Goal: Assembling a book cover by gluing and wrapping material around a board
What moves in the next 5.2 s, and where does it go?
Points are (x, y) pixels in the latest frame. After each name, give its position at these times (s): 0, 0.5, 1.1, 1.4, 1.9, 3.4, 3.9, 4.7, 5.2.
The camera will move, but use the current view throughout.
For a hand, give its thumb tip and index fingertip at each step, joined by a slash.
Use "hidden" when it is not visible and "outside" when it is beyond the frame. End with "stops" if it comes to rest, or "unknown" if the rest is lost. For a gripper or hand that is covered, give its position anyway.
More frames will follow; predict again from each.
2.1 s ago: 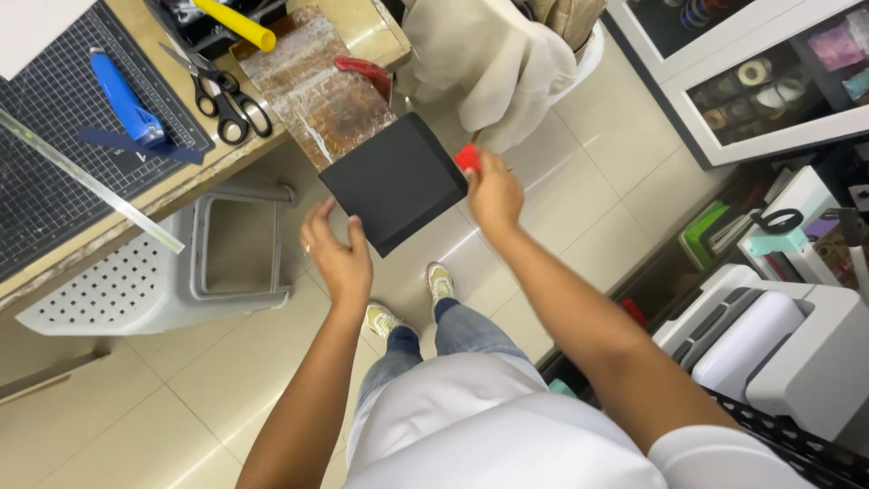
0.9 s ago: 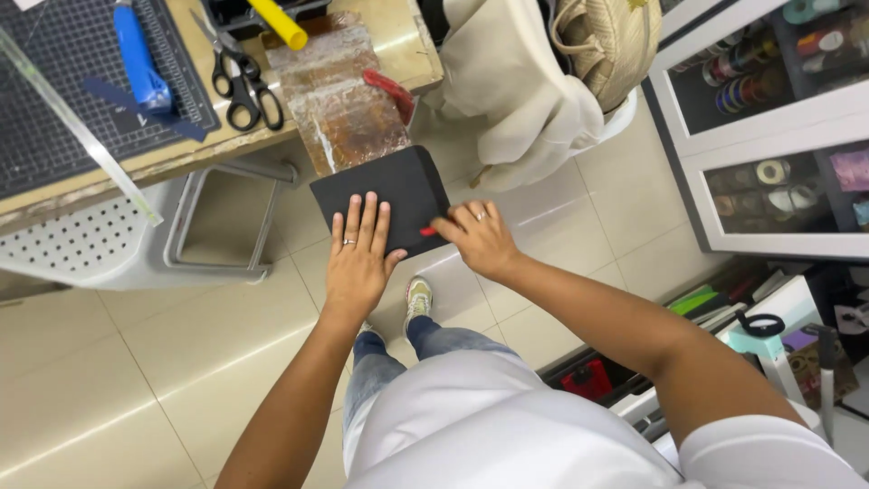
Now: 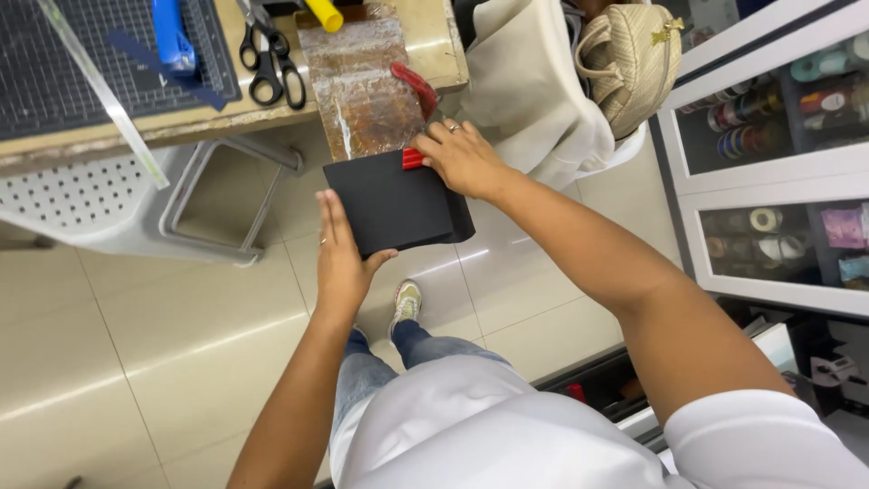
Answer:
red plastic scraper: (414, 159) (376, 164) (336, 169) (394, 140) (333, 181) (348, 220) (399, 217) (446, 227) (456, 222)
left hand: (396, 254)/(338, 187) (394, 250)/(315, 185) (392, 251)/(309, 189) (400, 248)/(309, 190) (387, 248)/(319, 195) (337, 252)/(329, 209) (333, 253)/(337, 215) (391, 248)/(331, 195) (386, 249)/(328, 198)
right hand: (421, 160)/(419, 146) (384, 168)/(382, 154) (344, 175)/(342, 161) (399, 150)/(398, 125) (354, 192)/(352, 156) (362, 230)/(371, 199) (403, 233)/(416, 203) (447, 241)/(463, 214) (446, 232)/(457, 211)

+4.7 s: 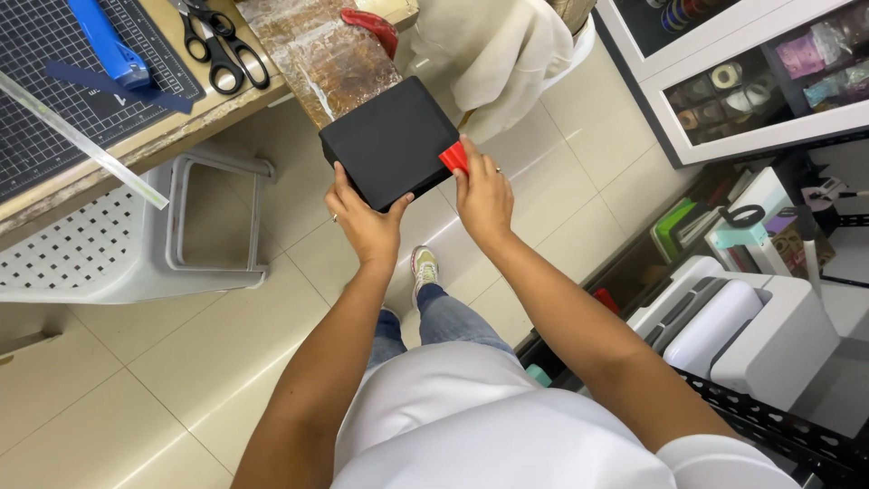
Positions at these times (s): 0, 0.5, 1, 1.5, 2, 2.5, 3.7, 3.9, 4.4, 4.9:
red plastic scraper: (454, 158) (462, 148) (412, 168) (407, 171) (446, 148) (457, 145) (341, 146) (370, 202) (410, 169) (412, 112)
left hand: (408, 198)/(335, 164) (403, 202)/(333, 169) (401, 204)/(336, 168) (402, 203)/(335, 166) (403, 201)/(334, 167) (403, 202)/(334, 168) (402, 204)/(341, 175) (400, 204)/(343, 177) (404, 205)/(364, 163) (405, 204)/(401, 154)
right hand: (458, 171)/(466, 138) (455, 161)/(459, 136) (420, 181)/(418, 154) (422, 181)/(421, 158) (449, 164)/(455, 138) (453, 161)/(458, 136) (361, 148)/(345, 142) (385, 184)/(368, 183) (425, 154)/(407, 153) (430, 111)/(414, 105)

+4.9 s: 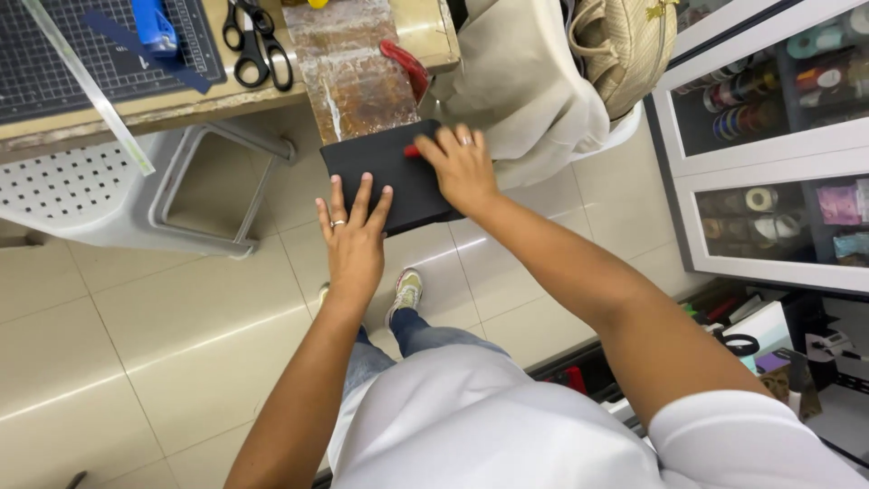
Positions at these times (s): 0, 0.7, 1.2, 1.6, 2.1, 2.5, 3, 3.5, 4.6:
black paper-covered board box: (394, 179) (399, 170) (393, 177) (396, 175) (393, 179) (388, 176) (384, 178) (385, 180) (374, 179)
red plastic scraper: (413, 151) (471, 150) (450, 179) (445, 169) (427, 154) (413, 157) (375, 140) (365, 122) (424, 134)
left hand: (380, 236)/(389, 187) (415, 200)/(432, 178) (450, 150)/(449, 151) (422, 171)/(427, 129) (394, 231)/(389, 186) (392, 231)/(386, 184) (393, 229)/(306, 172) (394, 231)/(311, 172) (333, 224)/(323, 179)
right hand: (431, 155)/(417, 145) (474, 158)/(473, 137) (458, 178)/(454, 166) (454, 171)/(448, 159) (438, 157)/(432, 147) (424, 162)/(416, 151) (380, 144)/(378, 129) (372, 134)/(369, 108) (420, 150)/(426, 119)

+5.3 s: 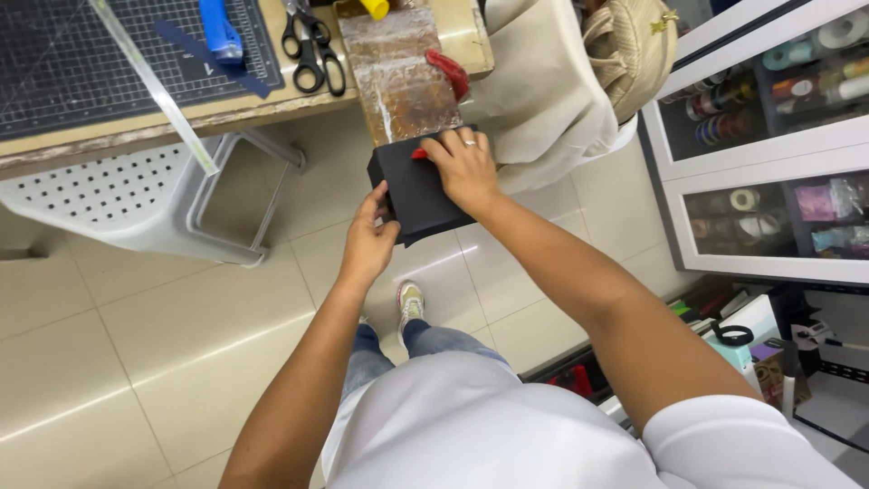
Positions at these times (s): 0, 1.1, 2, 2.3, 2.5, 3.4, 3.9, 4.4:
red plastic scraper: (421, 153) (398, 189) (459, 177) (396, 154) (463, 136) (393, 223) (431, 210) (404, 213)
left hand: (395, 227)/(385, 184) (390, 226)/(386, 186) (380, 223)/(386, 189) (379, 220)/(384, 189) (377, 221)/(383, 188) (387, 222)/(389, 188) (391, 210)/(389, 193) (390, 202)/(390, 191)
right hand: (430, 158)/(426, 148) (415, 184)/(403, 176) (465, 186)/(467, 169) (409, 171)/(415, 137) (452, 157)/(467, 131) (413, 234)/(420, 204) (436, 227)/(444, 195) (430, 221)/(428, 189)

